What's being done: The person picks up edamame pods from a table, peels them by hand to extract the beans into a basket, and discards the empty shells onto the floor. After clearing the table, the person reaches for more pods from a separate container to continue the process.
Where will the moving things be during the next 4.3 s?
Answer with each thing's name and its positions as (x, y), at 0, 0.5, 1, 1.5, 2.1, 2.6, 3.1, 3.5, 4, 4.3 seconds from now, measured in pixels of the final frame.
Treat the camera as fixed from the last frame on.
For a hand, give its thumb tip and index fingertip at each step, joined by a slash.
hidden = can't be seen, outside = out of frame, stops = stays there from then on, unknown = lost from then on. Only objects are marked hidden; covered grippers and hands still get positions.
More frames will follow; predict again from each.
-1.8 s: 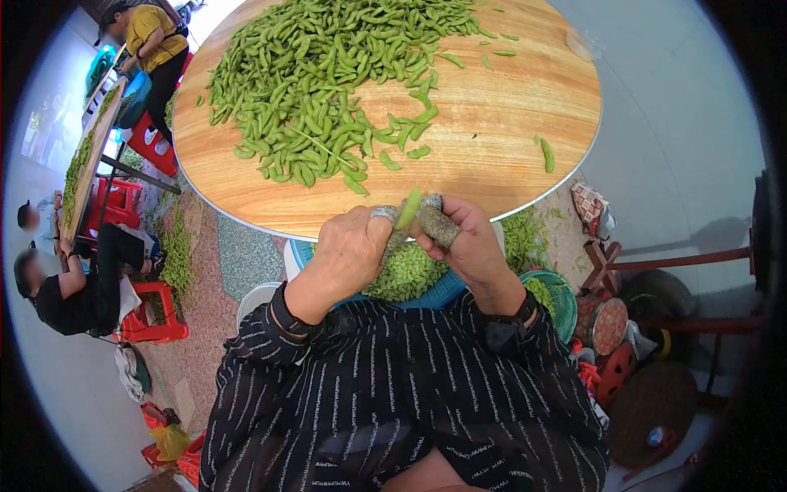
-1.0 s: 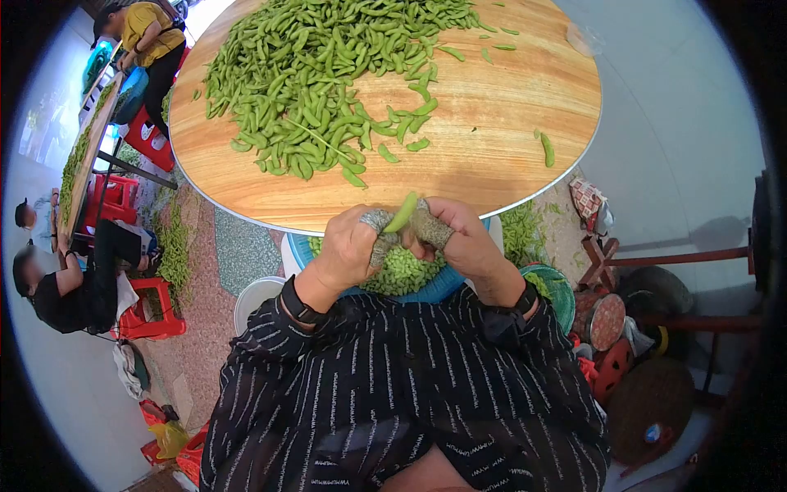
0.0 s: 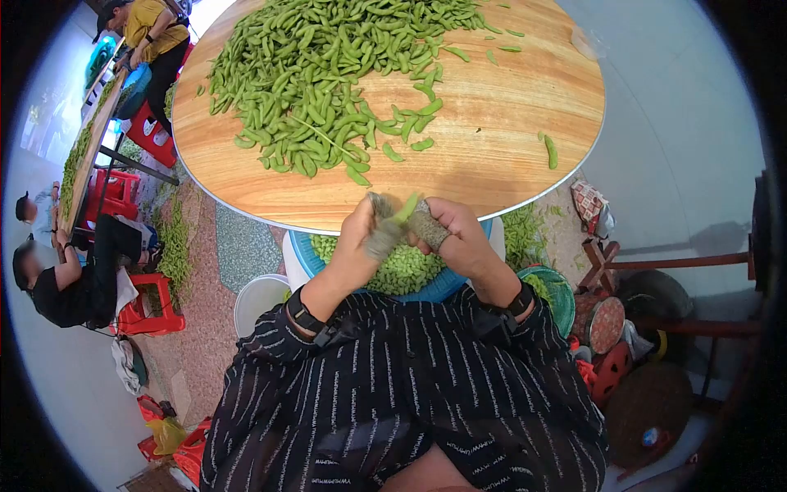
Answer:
green edamame pod: (405, 210) (395, 236) (402, 224) (404, 231) (403, 227) (409, 226) (455, 243) hidden hidden hidden
green edamame pod: hidden hidden hidden hidden hidden hidden hidden hidden (359, 93) (399, 176)
left hand: (388, 210)/(396, 220) (387, 215)/(400, 224) (379, 244)/(386, 221) (394, 245)/(396, 227) (390, 245)/(400, 225) (404, 237)/(407, 229) (398, 279)/(414, 263) (348, 117)/(348, 106) (360, 104)/(356, 96) (391, 182)/(382, 160)
right hand: (414, 227)/(409, 231) (414, 238)/(408, 240) (421, 226)/(417, 234) (419, 233)/(411, 233) (421, 248)/(421, 235) (430, 224)/(423, 226) (480, 237)/(476, 239) (544, 286)/(544, 277) (458, 233)/(448, 208) (425, 196)/(412, 176)

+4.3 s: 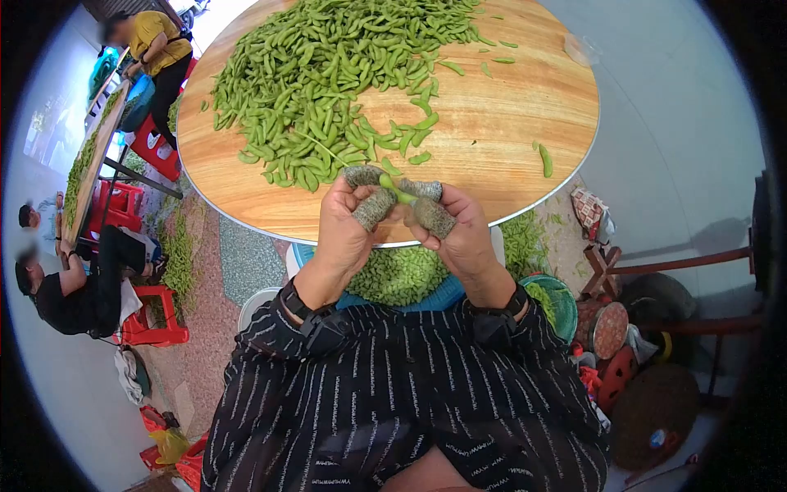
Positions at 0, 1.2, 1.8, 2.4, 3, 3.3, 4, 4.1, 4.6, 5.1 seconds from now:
green edamame pod: (396, 189) (405, 228) (413, 227) (398, 230) (418, 239) (411, 236) (418, 226) (416, 229) (407, 236) (393, 227)
left hand: (388, 195)/(379, 174) (397, 247)/(397, 235) (409, 235)/(404, 216) (387, 220)/(394, 216) (372, 211)/(380, 211) (383, 232)/(388, 215) (391, 255)/(401, 231) (396, 258)/(404, 233) (390, 232)/(403, 239) (382, 250)/(387, 244)
right hand: (421, 207)/(408, 189) (416, 237)/(407, 229) (424, 234)/(421, 234) (422, 241)/(419, 237) (437, 237)/(434, 235) (433, 231)/(426, 230) (419, 243)/(416, 243) (418, 247)/(414, 245) (410, 259)/(406, 253) (392, 259)/(383, 241)

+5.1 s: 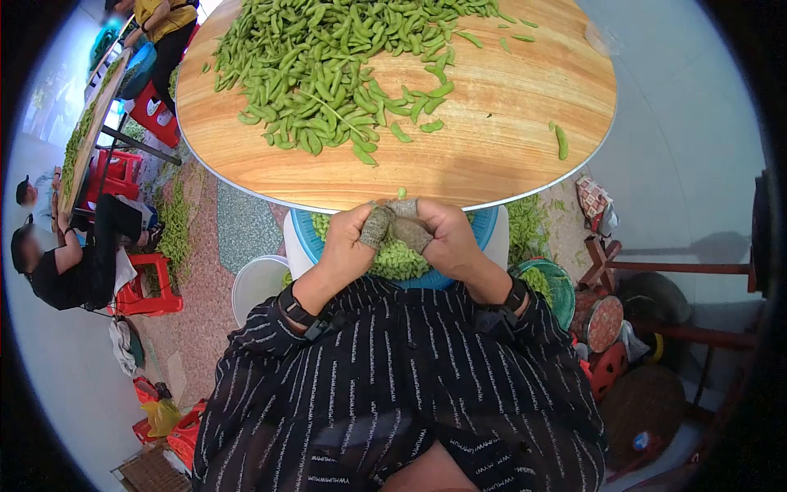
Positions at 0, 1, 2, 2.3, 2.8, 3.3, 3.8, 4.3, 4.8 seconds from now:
green edamame pod: (401, 196) (366, 213) (414, 230) (515, 260) hidden hidden hidden hidden hidden
edamame sprig with thin stem: hidden hidden hidden hidden hidden (398, 140) (398, 147) (409, 164) (411, 171)
left hand: (388, 220)/(393, 214) (358, 225)/(363, 222) (410, 196)/(424, 219) (463, 226)/(471, 182) (358, 104)/(362, 96) (373, 155)/(377, 136) (388, 177)/(381, 162) (385, 192)/(388, 171) (399, 197)/(397, 180)
right hand: (398, 230)/(389, 210) (415, 223)/(408, 212) (426, 251)/(417, 224) (519, 266)/(515, 252) (536, 282)/(539, 272) (442, 179)/(420, 159) (417, 177)/(407, 165) (435, 196)/(417, 182) (428, 188)/(422, 181)

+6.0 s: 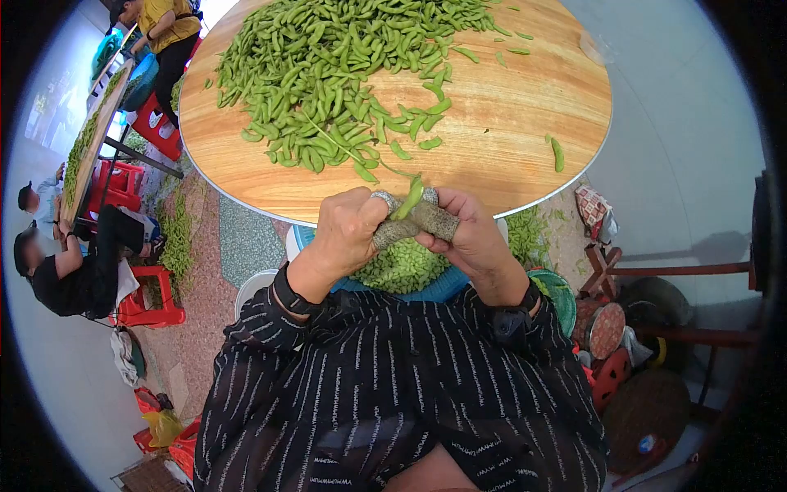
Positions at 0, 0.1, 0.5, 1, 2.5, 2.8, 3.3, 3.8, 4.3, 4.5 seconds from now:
left hand: (407, 228)/(390, 209) (405, 229)/(391, 212) (411, 233)/(394, 220) (399, 232)/(386, 222) (386, 218)/(389, 201) (398, 214)/(401, 210) (401, 215)/(407, 211) (401, 226)/(411, 214) (390, 233)/(398, 203) (396, 224)/(398, 202)
right hand: (423, 210)/(411, 207) (420, 211)/(410, 207) (415, 219)/(409, 211) (432, 212)/(419, 213) (436, 199)/(430, 205) (439, 198)/(430, 201) (428, 216)/(418, 213) (420, 221)/(410, 211) (414, 219)/(409, 211) (411, 220)/(406, 214)

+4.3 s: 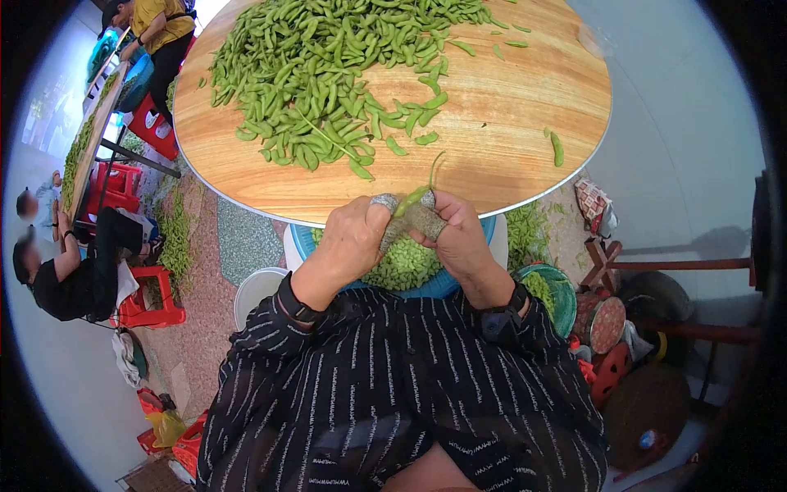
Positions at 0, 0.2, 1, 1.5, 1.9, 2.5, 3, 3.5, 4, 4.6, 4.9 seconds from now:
edamame sprig with thin stem: (412, 199) (412, 196) (409, 171) (409, 171) (409, 171) (409, 171) (409, 171) (421, 168) (406, 191) (403, 202) (406, 207)
left hand: (386, 231)/(393, 201) (392, 222)/(393, 200) (382, 205)/(387, 207) (393, 211)/(390, 212) (397, 226)/(396, 225) (385, 249)/(395, 233) (384, 272)/(388, 263) (420, 188)/(396, 178) (392, 206)/(396, 206) (398, 215)/(397, 215) (401, 222)/(397, 221)
right hand: (410, 217)/(404, 209) (407, 218)/(402, 212) (421, 215)/(417, 202) (408, 223)/(400, 211) (411, 235)/(404, 224) (408, 252)/(407, 245) (472, 259)/(469, 247) (526, 268)/(528, 261) (423, 218)/(414, 211) (419, 217)/(411, 217) (420, 219)/(412, 221)

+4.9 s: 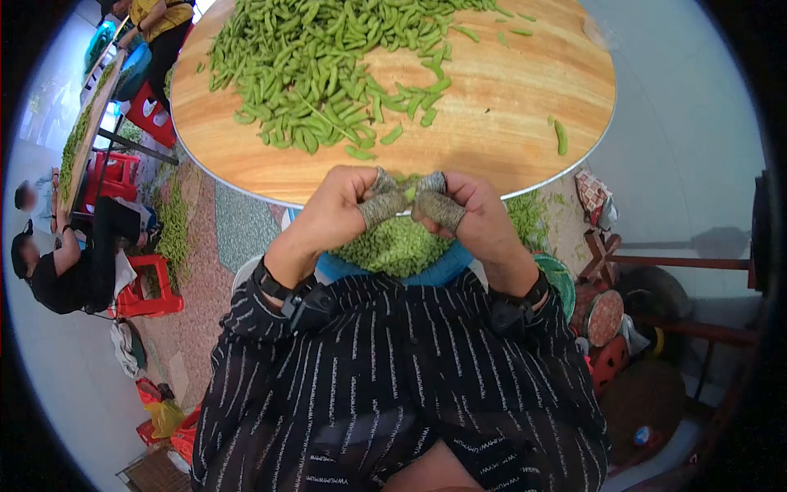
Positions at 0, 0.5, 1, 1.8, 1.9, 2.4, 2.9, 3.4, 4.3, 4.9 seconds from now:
edamame sprig with thin stem: (408, 189) (407, 193) (407, 183) (414, 188) (415, 187) (415, 194) (405, 185) (408, 171) (401, 182) (438, 228)
left hand: (403, 205)/(399, 204) (400, 208)/(397, 207) (402, 202)/(403, 197) (401, 218)/(394, 206) (406, 218)/(396, 204) (396, 199)/(398, 207) (401, 192)/(406, 195) (396, 208)/(397, 202) (397, 207)/(402, 191) (396, 203)/(404, 176)
right hand: (423, 203)/(415, 205) (416, 203)/(410, 202) (415, 204)/(411, 203) (427, 202)/(418, 198) (426, 201)/(418, 197) (409, 221)/(402, 205) (414, 220)/(420, 209) (417, 210)/(407, 200) (419, 200)/(412, 195) (461, 223)/(455, 220)

